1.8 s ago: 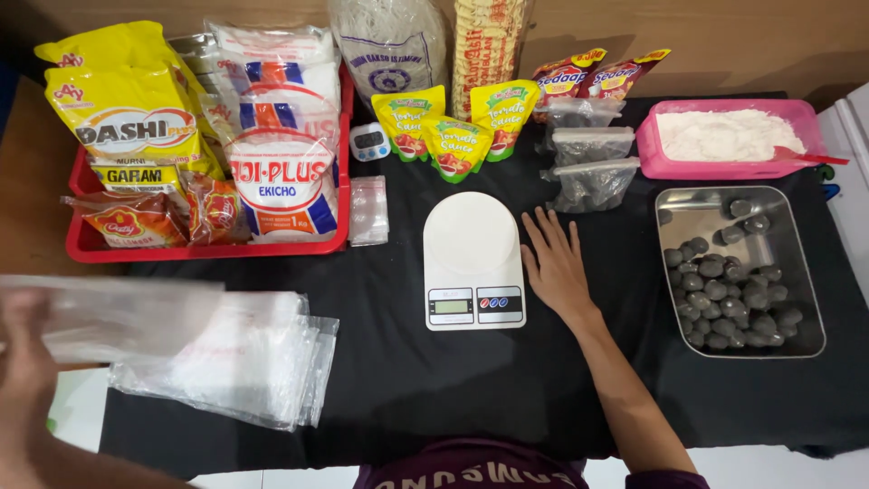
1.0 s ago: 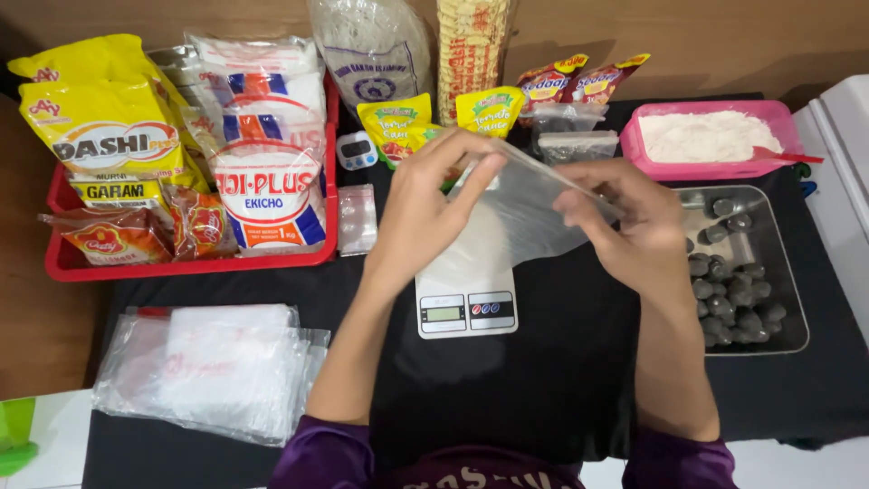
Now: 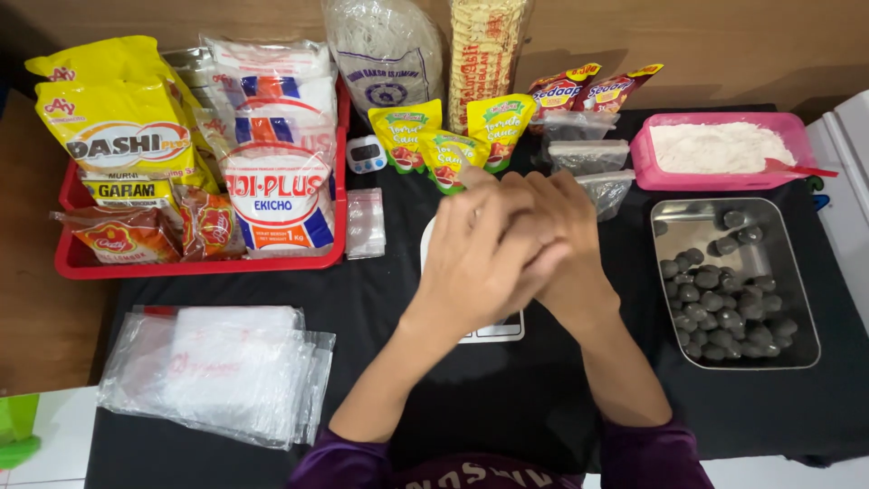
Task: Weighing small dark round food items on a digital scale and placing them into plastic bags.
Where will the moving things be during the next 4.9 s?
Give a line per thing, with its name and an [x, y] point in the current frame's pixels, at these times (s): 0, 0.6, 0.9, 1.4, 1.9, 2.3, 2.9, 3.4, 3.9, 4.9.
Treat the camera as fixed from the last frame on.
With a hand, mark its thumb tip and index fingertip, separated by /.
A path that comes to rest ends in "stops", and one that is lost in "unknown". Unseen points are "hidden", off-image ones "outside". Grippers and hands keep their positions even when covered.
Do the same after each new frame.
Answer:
clear plastic bag: [500, 204] [506, 230] [500, 264] [492, 245] [518, 273] [505, 265] [510, 273] [485, 314] [506, 276] [516, 266]
left hand: [565, 241]/[548, 225] [498, 205]/[511, 173] [503, 220]/[519, 175] [502, 209]/[508, 203] [494, 212]/[502, 213] [506, 226]/[513, 220] [468, 239]/[478, 240] [464, 287]/[469, 304] [467, 256]/[460, 272] [503, 259]/[507, 248]
right hand: [486, 227]/[492, 204] [527, 198]/[525, 181] [533, 250]/[505, 219] [506, 221]/[509, 216] [592, 239]/[537, 218] [512, 227]/[534, 215] [600, 234]/[596, 232] [544, 258]/[527, 273] [543, 260]/[563, 272] [513, 252]/[525, 225]

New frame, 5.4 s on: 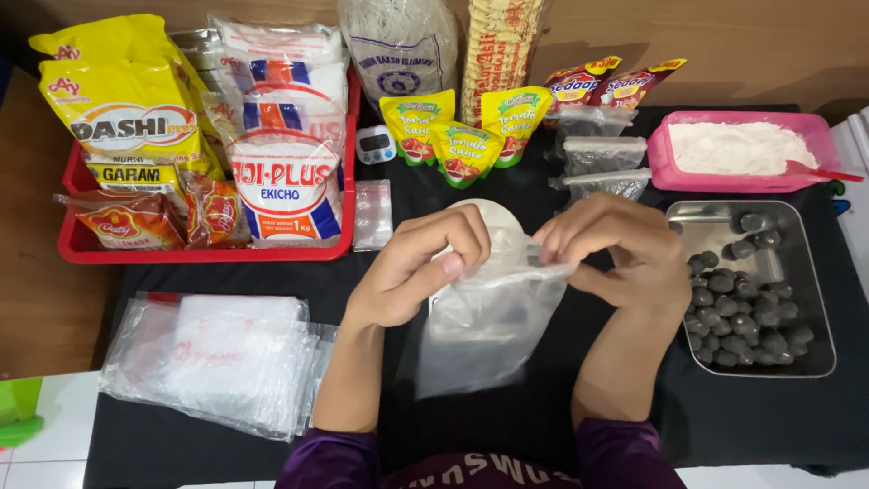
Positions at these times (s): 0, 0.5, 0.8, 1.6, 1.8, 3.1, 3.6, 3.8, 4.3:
clear plastic bag: [489, 315] [520, 285] [529, 306] [514, 345] [511, 343] [533, 254] [495, 307] [492, 307] [514, 316]
left hand: [463, 258]/[468, 282] [490, 274]/[488, 280] [499, 313]/[492, 322] [458, 319]/[477, 325] [468, 324]/[474, 332] [517, 253]/[509, 232] [482, 252]/[483, 241] [479, 256]/[486, 253] [496, 270]/[501, 279]
right hand: [553, 266]/[566, 266] [564, 243]/[582, 217] [630, 346]/[592, 338] [552, 335]/[582, 350] [559, 325]/[583, 354] [554, 241]/[581, 257] [518, 288]/[529, 264] [520, 259]/[530, 262] [535, 294]/[519, 266]

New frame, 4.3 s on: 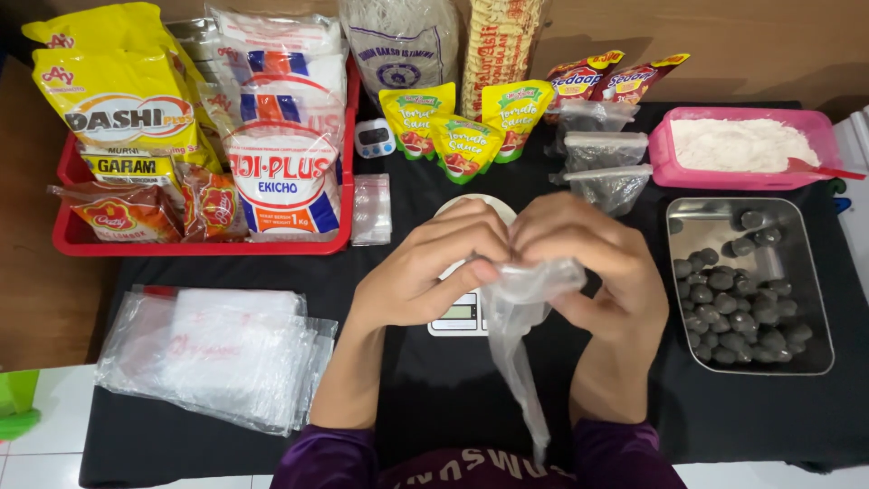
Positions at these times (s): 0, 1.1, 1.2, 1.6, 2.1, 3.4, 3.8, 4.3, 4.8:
clear plastic bag: [516, 315] [512, 302] [513, 296] [505, 270] [547, 293] [510, 306] [510, 283] [506, 286] [523, 313]
left hand: [499, 269]/[503, 278] [473, 269]/[491, 267] [478, 261]/[492, 258] [474, 236]/[480, 231] [471, 204]/[452, 194] [467, 253]/[475, 261] [494, 269]/[485, 261] [487, 269]/[487, 268] [474, 293]/[484, 287]
right hand: [538, 292]/[522, 264] [573, 307]/[580, 298] [575, 304]/[582, 295] [571, 255]/[580, 255] [575, 195]/[592, 220] [551, 239]/[573, 240] [547, 305]/[534, 254] [554, 260]/[564, 259] [552, 286]/[551, 290]

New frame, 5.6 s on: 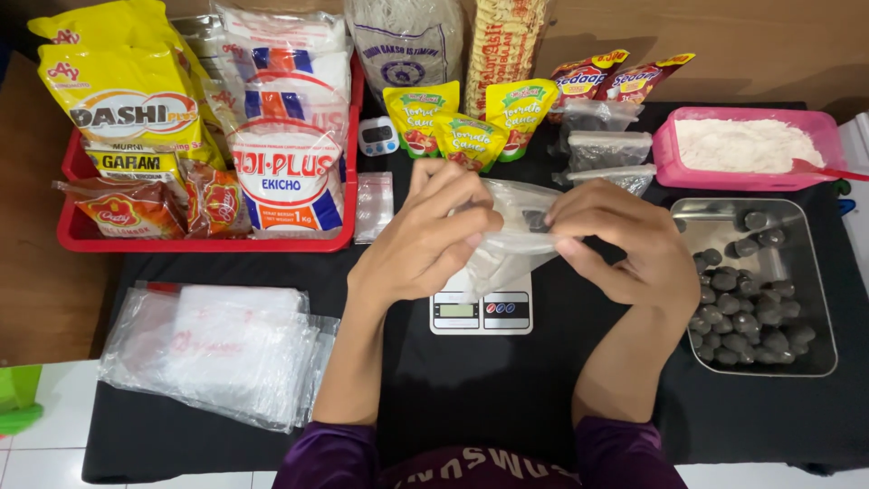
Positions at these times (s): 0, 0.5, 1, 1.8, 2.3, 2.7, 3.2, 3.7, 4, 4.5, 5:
clear plastic bag: [508, 242] [513, 250] [510, 265] [512, 266] [467, 295] [457, 324] [510, 329] [519, 306] [520, 301] [514, 303] [512, 273]
left hand: [483, 228]/[490, 238] [479, 215]/[496, 220] [483, 224]/[489, 215] [493, 236]/[507, 198] [483, 249]/[478, 251] [483, 274]/[483, 278] [470, 278]/[474, 266] [486, 279]/[487, 273] [514, 273]/[528, 261] [482, 293]/[475, 286] [459, 257]/[479, 256]
right hand: [564, 236]/[547, 240] [576, 219]/[565, 232] [566, 238]/[584, 234] [558, 213]/[558, 242] [539, 282]/[522, 258] [543, 328]/[550, 321] [552, 255]/[578, 278] [577, 309]/[568, 239] [516, 295]/[530, 259] [542, 309]/[559, 290] [586, 277]/[576, 276]

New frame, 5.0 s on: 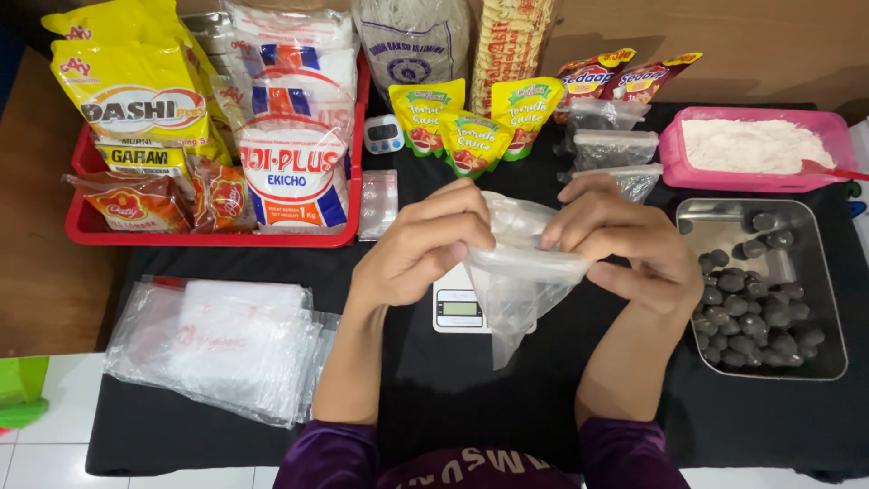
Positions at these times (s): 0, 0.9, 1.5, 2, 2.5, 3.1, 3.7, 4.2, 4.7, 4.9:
clear plastic bag: [517, 272] [525, 233] [540, 252] [522, 282] [520, 231] [513, 198] [498, 206] stops
left hand: [465, 255]/[485, 254] [477, 207]/[469, 207] [515, 252]/[527, 231] [481, 278]/[516, 255] [494, 281]/[492, 268] [478, 213]/[495, 204] [482, 201]/[482, 182] [485, 204]/[497, 193] [484, 201]/[480, 192] [478, 197]/[474, 193]
right hand: [592, 277]/[581, 276] [568, 215]/[589, 235] [531, 244]/[548, 229] [560, 272]/[570, 264] [551, 245]/[543, 228] [528, 212]/[510, 179] [515, 206]/[492, 198] [524, 208]/[504, 183] [518, 208]/[501, 185] [511, 207]/[508, 182]

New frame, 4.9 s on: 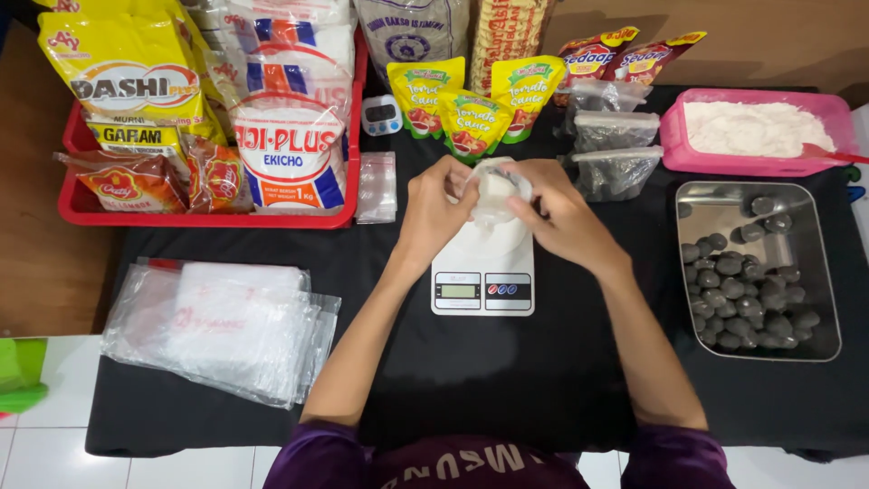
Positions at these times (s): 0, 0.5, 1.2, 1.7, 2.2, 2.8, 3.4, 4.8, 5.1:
clear plastic bag: [497, 201] [494, 201] [495, 205] [496, 207] [498, 208] [498, 208] [497, 214] stops
dark round food ball: hidden hidden hidden [713, 236] [692, 185] [527, 209] [513, 199] [487, 215] [487, 215]
left hand: [476, 187]/[471, 182] [471, 187]/[464, 188] [472, 194]/[466, 192] [471, 196]/[465, 195] [474, 198]/[468, 196] [475, 199]/[473, 193] [481, 199]/[477, 192] [474, 212]/[484, 208] [477, 212]/[486, 203]
right hand: [509, 196]/[506, 171] [757, 201]/[775, 187] [701, 247]/[692, 231] [706, 245]/[724, 243] [686, 208]/[708, 158] [529, 223]/[521, 193] [515, 214]/[516, 185] [508, 230]/[501, 205] [534, 228]/[527, 175]

